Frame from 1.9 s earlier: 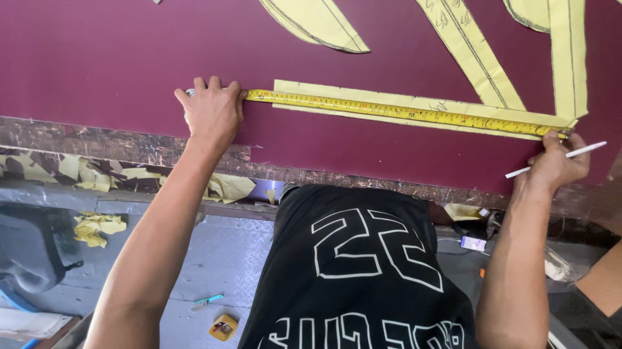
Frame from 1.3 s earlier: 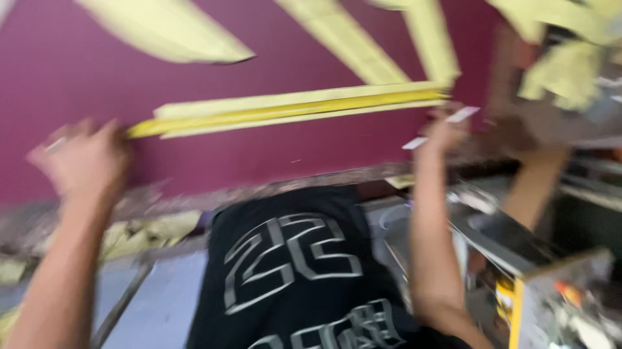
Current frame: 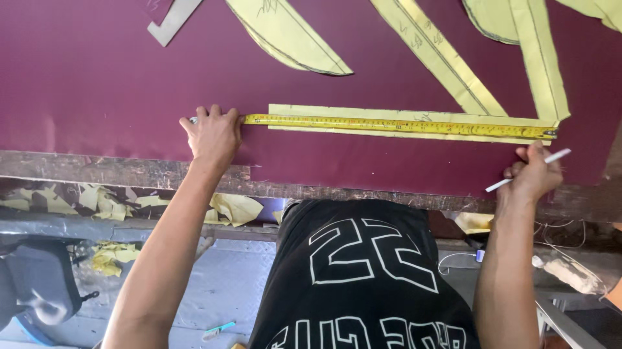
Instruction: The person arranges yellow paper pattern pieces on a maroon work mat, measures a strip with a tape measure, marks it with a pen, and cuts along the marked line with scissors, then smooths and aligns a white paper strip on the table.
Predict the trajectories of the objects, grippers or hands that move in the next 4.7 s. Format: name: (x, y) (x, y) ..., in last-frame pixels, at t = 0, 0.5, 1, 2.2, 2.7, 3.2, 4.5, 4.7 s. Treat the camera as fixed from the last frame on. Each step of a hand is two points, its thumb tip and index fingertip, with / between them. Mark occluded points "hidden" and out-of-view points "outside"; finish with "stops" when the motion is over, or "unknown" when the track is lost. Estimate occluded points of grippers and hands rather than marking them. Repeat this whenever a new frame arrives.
tape measure with yellow blade: (384, 125) (378, 129) (379, 181) (396, 176) (400, 171) (392, 170) (380, 166) (385, 166)
white marking pen: (529, 171) (507, 164) (489, 209) (506, 200) (517, 202) (525, 201) (354, 212) (351, 214)
left hand: (240, 117)/(232, 120) (238, 132)/(232, 124) (249, 175)/(241, 169) (266, 170)/(262, 164) (273, 162)/(267, 160) (260, 163)/(257, 160) (259, 158)/(253, 155) (256, 164)/(255, 154)
right hand: (535, 143)/(535, 144) (510, 140)/(510, 140) (499, 184)/(490, 190) (503, 181)/(500, 189) (520, 180)/(518, 181) (532, 175)/(527, 183) (361, 200)/(355, 182) (345, 198)/(344, 183)

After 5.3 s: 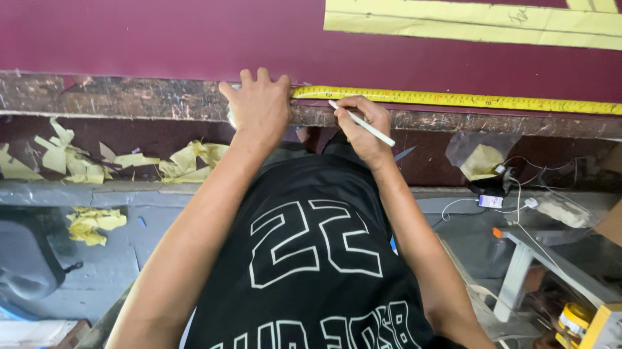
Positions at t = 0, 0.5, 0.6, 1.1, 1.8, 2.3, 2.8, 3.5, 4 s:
tape measure with yellow blade: (437, 98) (442, 101) (440, 101) (449, 100) (434, 131) (327, 113) (314, 121) (299, 119) (295, 112)
white marking pen: (363, 123) (361, 121) (360, 121) (372, 135) (512, 136) (343, 122) (345, 40) (298, 72) (293, 70)
left hand: (279, 94)/(279, 90) (279, 93)/(279, 89) (279, 96)/(279, 91) (281, 92)/(279, 88) (267, 175)/(262, 169) (300, 149)/(297, 158) (308, 145)/(307, 156) (302, 125)/(305, 132) (297, 122)/(300, 130)
right hand: (339, 111)/(339, 106) (337, 109)/(336, 105) (336, 109)/(335, 106) (344, 125)/(339, 130) (510, 112)/(510, 114) (318, 125)/(321, 116) (317, 61)/(314, 50) (287, 90)/(281, 69) (282, 84)/(275, 68)

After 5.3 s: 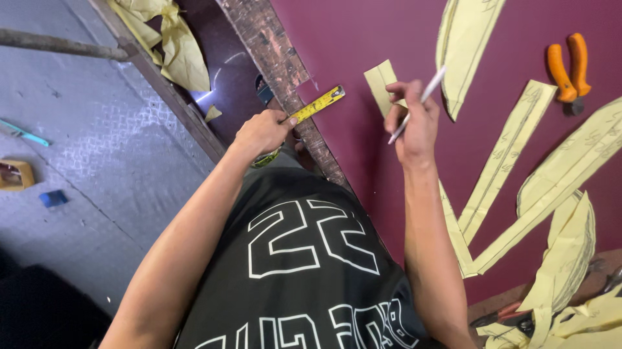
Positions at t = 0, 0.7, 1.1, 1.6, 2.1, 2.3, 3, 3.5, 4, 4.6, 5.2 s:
tape measure with yellow blade: (307, 111) (308, 109) (309, 110) (307, 111) (312, 146) (309, 146) (376, 248) (407, 285) stops
white marking pen: (418, 105) (379, 114) (378, 116) (402, 120) (504, 238) (530, 313) outside (462, 294) (467, 287) (469, 288) (495, 316)
left hand: (295, 119)/(289, 123) (297, 119)/(289, 124) (297, 119)/(289, 121) (297, 119)/(288, 126) (299, 157)/(292, 163) (301, 156)/(292, 168) (368, 256)/(355, 257) (400, 295)/(387, 289) stops
right hand: (413, 81)/(388, 86) (369, 107)/(360, 101) (366, 110)/(357, 107) (389, 116)/(379, 111) (517, 235)/(507, 216) (520, 295)/(530, 278) (528, 329)/(532, 323) (456, 292)/(456, 284) (456, 283)/(455, 277) (458, 283)/(454, 277) (512, 309)/(482, 292)

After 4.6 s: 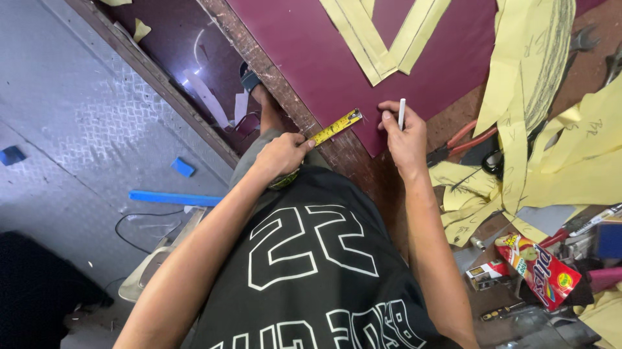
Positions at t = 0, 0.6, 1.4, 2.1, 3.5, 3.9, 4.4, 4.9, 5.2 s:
tape measure with yellow blade: (327, 134) (327, 133) (320, 135) (263, 138) (253, 24) outside outside outside outside
white marking pen: (401, 116) (427, 129) (421, 127) (471, 137) (356, 127) (360, 158) (355, 167) (345, 173) (355, 143)
left hand: (312, 142)/(305, 149) (312, 141)/(304, 148) (309, 144)/(301, 151) (275, 146)/(267, 113) outside outside outside outside outside
right hand: (385, 112)/(381, 106) (444, 104)/(408, 102) (420, 114)/(399, 111) (457, 136)/(460, 139) (348, 111)/(350, 107) (364, 136)/(375, 136) (367, 152)/(372, 150) (358, 155)/(366, 154) (355, 121)/(360, 124)

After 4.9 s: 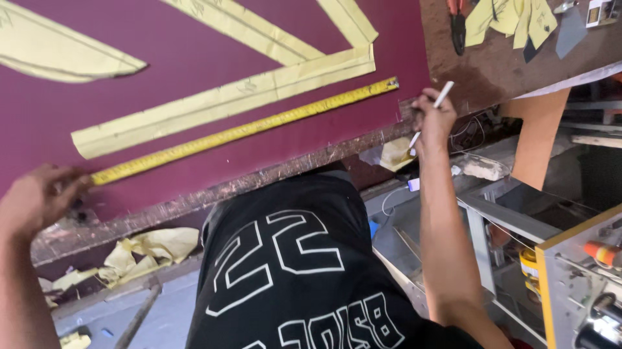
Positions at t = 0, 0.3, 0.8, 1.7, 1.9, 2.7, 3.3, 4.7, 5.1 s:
tape measure with yellow blade: (233, 134) (251, 150) (250, 187) (175, 4) outside outside stops
white marking pen: (431, 114) (411, 95) (315, 129) (401, 93) (442, 35) outside hidden hidden (389, 110)
long brown cardboard strip: hidden hidden outside outside outside outside outside outside (229, 139)
left hand: (90, 182)/(80, 180) (112, 196)/(112, 189) (225, 207)/(215, 182) (195, 18)/outside outside (103, 44)/(81, 24) outside outside (281, 125)/(271, 112)
right hand: (421, 97)/(423, 88) (392, 89)/(395, 85) (294, 138)/(297, 115) (394, 91)/(389, 103) (435, 33)/(429, 48) outside (413, 87)/(411, 92) unknown

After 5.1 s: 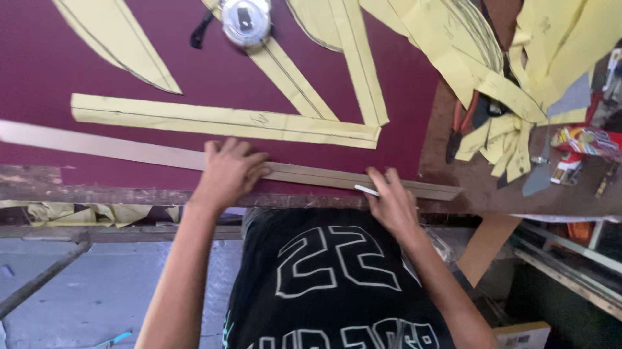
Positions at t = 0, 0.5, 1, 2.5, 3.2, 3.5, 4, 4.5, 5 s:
white marking pen: (368, 191) (407, 186) (414, 174) (441, 186) (454, 187) stops
long brown cardboard strip: (219, 163) (213, 158) (230, 166) (264, 172) (270, 174) (267, 174) (261, 171) stops
left hand: (271, 170)/(267, 153) (172, 175)/(146, 136) (161, 177)/(134, 150) (167, 180)/(108, 151) (176, 184)/(128, 155) (175, 180)/(114, 154) (171, 177)/(97, 165) (209, 182)/(166, 151) (210, 181)/(166, 152)
right hand: (371, 195)/(372, 169) (396, 200)/(405, 177) (405, 191)/(412, 165) (421, 196)/(439, 178) (425, 195)/(450, 180) (427, 195)/(452, 179) (425, 192)/(451, 176) stops

